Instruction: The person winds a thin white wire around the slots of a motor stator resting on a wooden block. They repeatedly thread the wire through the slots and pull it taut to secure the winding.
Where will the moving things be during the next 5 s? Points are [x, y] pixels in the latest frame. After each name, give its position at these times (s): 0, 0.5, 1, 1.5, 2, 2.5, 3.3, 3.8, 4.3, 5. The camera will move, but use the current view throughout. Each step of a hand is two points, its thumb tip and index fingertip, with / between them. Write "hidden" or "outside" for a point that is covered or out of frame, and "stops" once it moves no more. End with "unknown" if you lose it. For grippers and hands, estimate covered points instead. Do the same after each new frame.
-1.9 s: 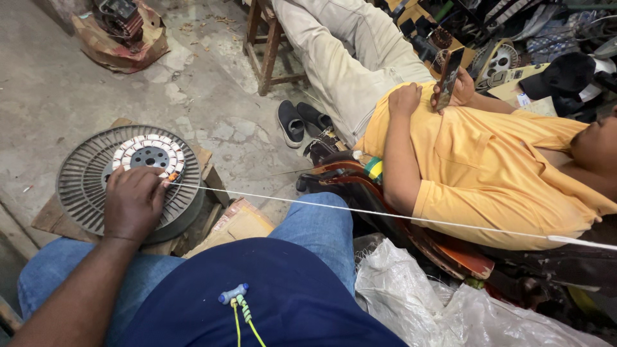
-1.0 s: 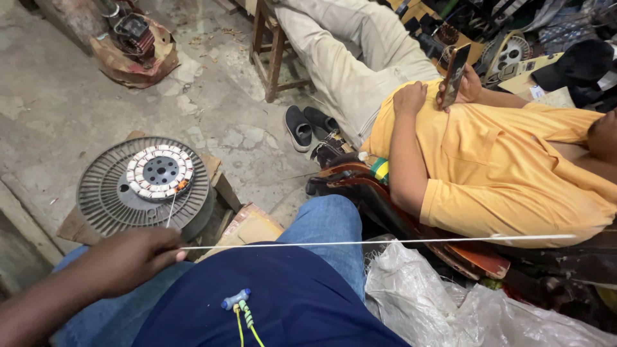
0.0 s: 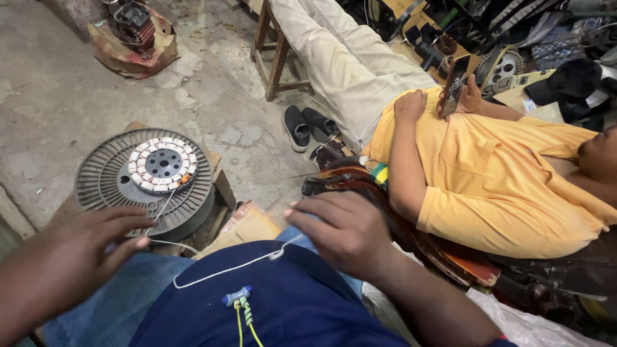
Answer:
thin white wire: [207, 278] [213, 276] [212, 278] [211, 280] [205, 281] [205, 284] [207, 284] [181, 292] [174, 291] [172, 291]
left hand: [146, 254]/[146, 235] [195, 279]/[199, 275] [194, 299]/[187, 305] [193, 311]/[182, 321] [203, 287]/[215, 259] [184, 269]/[187, 275] [176, 269]/[179, 269] [178, 260]/[184, 240] [173, 253]/[174, 237] [166, 260]/[162, 256]
right hand: [304, 228]/[290, 213] [230, 263]/[210, 246] [249, 246]/[231, 231] [261, 231]/[249, 223] [244, 237]/[230, 224] [234, 247]/[221, 233] [223, 240]/[209, 217] [211, 271]/[196, 263] [211, 297]/[197, 291] [198, 290]/[187, 266]

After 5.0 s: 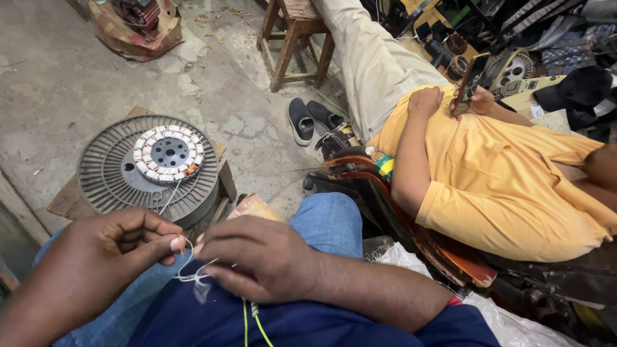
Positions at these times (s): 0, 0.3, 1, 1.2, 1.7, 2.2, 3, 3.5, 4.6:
thin white wire: [183, 278] [192, 270] [197, 274] [197, 273] [192, 274] [187, 272] [197, 261] [215, 260] [217, 258]
left hand: [176, 245]/[172, 241] [185, 244]/[176, 235] [194, 254]/[197, 241] [194, 255]/[193, 248] [189, 233]/[187, 228] [184, 230]/[187, 222] [171, 218]/[168, 197] [176, 230]/[176, 211] [184, 234]/[183, 215]
right hand: [212, 278]/[203, 253] [193, 289]/[200, 235] [210, 235]/[219, 227] [211, 238]/[217, 229] [211, 238]/[211, 223] [211, 222]/[213, 214] [224, 173]/[230, 170] [210, 159]/[215, 158] [215, 177]/[212, 169]

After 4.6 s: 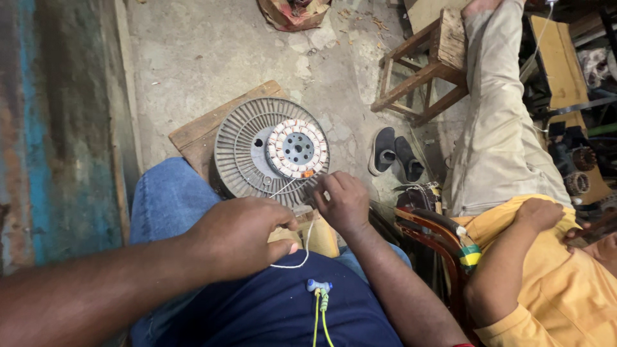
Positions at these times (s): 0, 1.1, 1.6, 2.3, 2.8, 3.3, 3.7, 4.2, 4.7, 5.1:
thin white wire: [284, 267] [265, 269] [262, 270] [262, 270] [261, 271] [263, 271] [272, 271] [271, 269] [252, 265] [247, 269]
left hand: [292, 250]/[293, 226] [266, 255]/[265, 231] [276, 257]/[275, 230] [273, 258]/[273, 233] [277, 258]/[274, 232] [274, 259]/[272, 232] [269, 270]/[269, 240] [265, 271]/[265, 238] [259, 244]/[259, 218] [269, 223]/[278, 196]
right hand: [317, 190]/[321, 183] [302, 203]/[306, 194] [302, 201]/[304, 193] [299, 200]/[301, 195] [304, 199]/[307, 173] [308, 192]/[303, 176] [309, 186]/[303, 175] [312, 182]/[304, 173] [304, 184]/[300, 175] [300, 187]/[294, 177]

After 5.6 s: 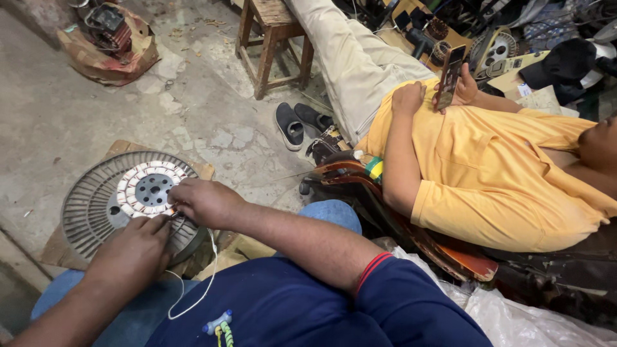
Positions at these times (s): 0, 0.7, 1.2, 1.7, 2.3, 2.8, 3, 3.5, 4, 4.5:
thin white wire: [181, 312] [180, 291] [156, 265] [128, 237] [129, 239] [172, 245] [180, 243] [160, 201] [201, 209] [217, 200]
left hand: [165, 258]/[167, 228] [188, 255]/[179, 233] [174, 236]/[181, 216] [157, 199]/[183, 210] [158, 201]/[175, 222] [191, 259]/[203, 260] [171, 260]/[195, 263] [152, 238]/[180, 216] [166, 219]/[186, 203] [172, 211]/[175, 167]
right hand: [178, 209]/[172, 203] [162, 222]/[158, 205] [149, 255]/[129, 230] [157, 273]/[135, 268] [178, 230]/[171, 217] [181, 235]/[171, 221] [182, 236]/[169, 224] [202, 240]/[194, 232] [282, 216]/[272, 209] [310, 197]/[310, 193]

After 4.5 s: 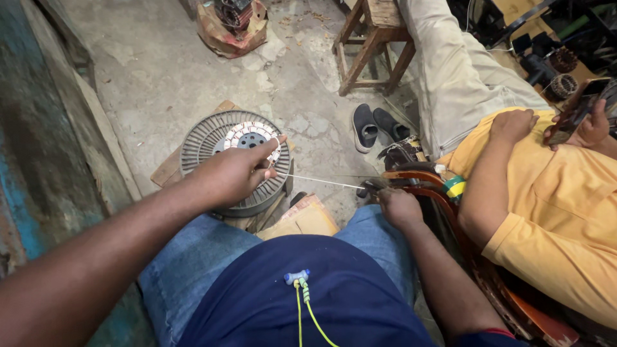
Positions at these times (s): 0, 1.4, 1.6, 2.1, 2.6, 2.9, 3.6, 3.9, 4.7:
thin white wire: [299, 177] [253, 145] [255, 148] [265, 168] [266, 157] [262, 155] [252, 150] [249, 148] [242, 144]
left hand: [272, 174]/[283, 136] [246, 155]/[248, 145] [238, 172]/[242, 164] [235, 186]/[249, 173] [237, 187]/[254, 170] [241, 196]/[261, 180] [237, 195]/[257, 175] [237, 193]/[239, 166] [242, 204]/[262, 176]
right hand: [379, 201]/[379, 198] [268, 167]/[270, 162] [267, 166]/[271, 160] [267, 178]/[271, 172] [268, 161]/[273, 157] [262, 161]/[266, 156] [257, 162]/[260, 158] stops

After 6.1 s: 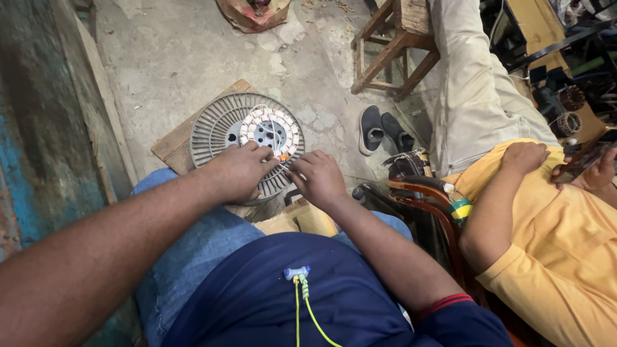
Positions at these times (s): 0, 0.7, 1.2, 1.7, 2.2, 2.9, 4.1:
thin white wire: [273, 125] [291, 171] [279, 168] [278, 180] [281, 177] [280, 163] [272, 168]
left hand: [254, 194]/[276, 161] [252, 191]/[276, 162] [246, 198]/[271, 159] [248, 197]/[270, 156] [259, 190]/[274, 158] [265, 161]/[265, 152] [269, 159]/[265, 153]
right hand: [290, 176]/[295, 171] [307, 181]/[313, 169] [283, 176]/[285, 167] [286, 200]/[284, 194] [294, 193]/[287, 190] [287, 165]/[275, 165] [276, 177]/[269, 181]

